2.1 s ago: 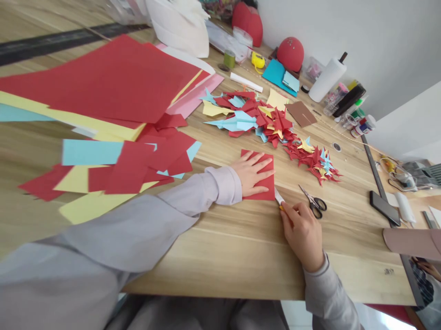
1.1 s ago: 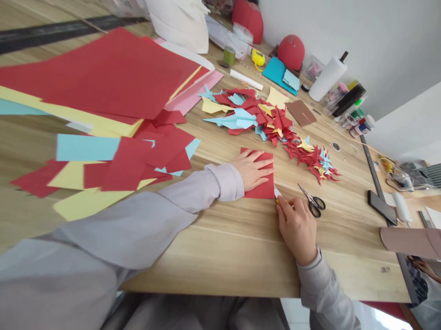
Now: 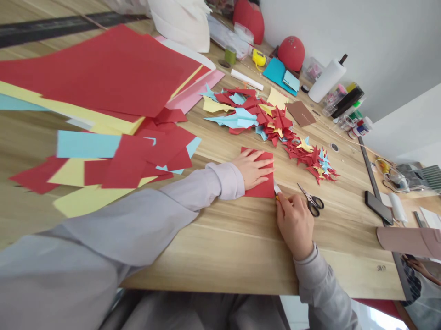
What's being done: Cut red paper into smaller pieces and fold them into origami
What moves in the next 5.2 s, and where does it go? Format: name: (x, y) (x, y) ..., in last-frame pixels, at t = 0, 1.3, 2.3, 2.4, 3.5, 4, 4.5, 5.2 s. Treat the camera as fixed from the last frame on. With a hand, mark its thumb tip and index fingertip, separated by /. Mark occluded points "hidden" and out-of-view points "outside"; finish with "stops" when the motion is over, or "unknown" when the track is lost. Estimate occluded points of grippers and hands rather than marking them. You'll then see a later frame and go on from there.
yellow utility knife: (278, 193) (278, 188) (278, 184) (277, 184) (277, 177) (277, 174) (277, 172) (276, 169)
left hand: (267, 178)/(275, 170) (268, 178)/(275, 170) (268, 178)/(274, 164) (268, 178)/(274, 165) (269, 172)/(274, 161) stops
right hand: (281, 201)/(279, 195) (280, 195)/(279, 188) (279, 191)/(279, 188) (279, 191)/(278, 187) (279, 185)/(278, 181) (278, 181)/(278, 178) (278, 181)/(278, 178) (278, 179)/(277, 175)

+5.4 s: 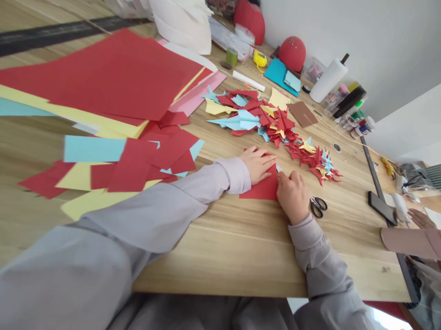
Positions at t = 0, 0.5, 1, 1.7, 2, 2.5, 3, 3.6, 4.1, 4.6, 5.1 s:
yellow utility knife: (279, 170) (279, 167) (281, 165) (311, 185) (322, 195) stops
red origami paper piece: (263, 182) (263, 182) (263, 182) (264, 178) (265, 178) (271, 183) (276, 186) (280, 180) (294, 179) (293, 180) (289, 179)
red paper rectangle: hidden hidden hidden hidden hidden hidden hidden (260, 194) (264, 185) (240, 174) (206, 159)
left hand: (271, 173)/(277, 161) (270, 174)/(276, 161) (269, 174)/(275, 156) (266, 167)/(266, 149) (264, 165)/(265, 150) (259, 157)/(264, 150) (257, 172)/(255, 158) (255, 175)/(253, 158) (258, 203)/(264, 193) unknown
right hand: (281, 179)/(280, 175) (280, 175)/(280, 172) (283, 175)/(282, 172) (314, 192)/(311, 186) (306, 188)/(306, 182) (268, 200)/(268, 189) (266, 202)/(271, 189) (279, 189)/(276, 185) (288, 184)/(283, 181) (286, 188)/(283, 181) (285, 192)/(283, 181)

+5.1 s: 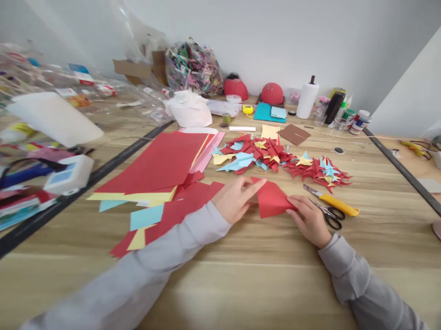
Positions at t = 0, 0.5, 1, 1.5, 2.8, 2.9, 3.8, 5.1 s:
red origami paper piece: (273, 198) (277, 194) (276, 196) (275, 194) (277, 201) (279, 204) stops
left hand: (246, 199)/(261, 183) (264, 200)/(265, 199) (262, 202)/(267, 204) (263, 200)/(267, 201) (288, 228)/(286, 207) (289, 230)/(285, 209) stops
right hand: (289, 210)/(284, 200) (279, 218)/(274, 205) (291, 208)/(282, 205) (290, 203)/(292, 196) (299, 198)/(297, 191) (299, 199)/(300, 191) (300, 203)/(305, 201) (300, 203)/(304, 201)

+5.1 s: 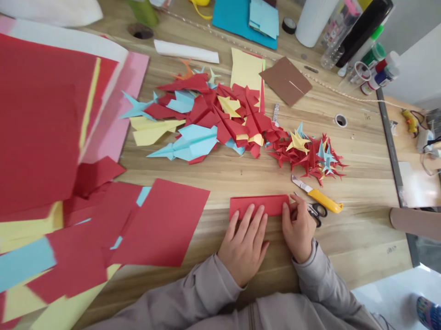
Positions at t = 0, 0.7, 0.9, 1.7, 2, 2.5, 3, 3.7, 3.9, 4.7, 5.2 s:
right hand: (287, 204)/(290, 197) (287, 206)/(290, 198) (286, 206)/(291, 198) (285, 204)/(289, 198) (285, 204)/(287, 198) (285, 205)/(284, 198) (285, 204)/(283, 198) (282, 205)/(283, 199) (280, 206)/(283, 199) (272, 208)/(284, 197) (274, 207)/(285, 196)

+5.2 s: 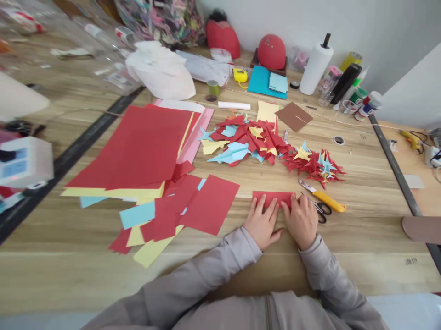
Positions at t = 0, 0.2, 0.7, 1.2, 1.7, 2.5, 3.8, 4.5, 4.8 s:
left hand: (283, 230)/(280, 205) (283, 230)/(279, 205) (282, 230)/(279, 205) (283, 229)/(279, 205) (283, 230)/(279, 205) (284, 230)/(279, 205) (273, 221)/(274, 202) stops
right hand: (284, 203)/(293, 196) (286, 205)/(292, 195) (281, 214)/(278, 208) (287, 213)/(283, 210) (297, 212)/(294, 209) (300, 211)/(296, 208) (274, 214)/(272, 211) (274, 215)/(272, 211) (273, 215)/(270, 206)

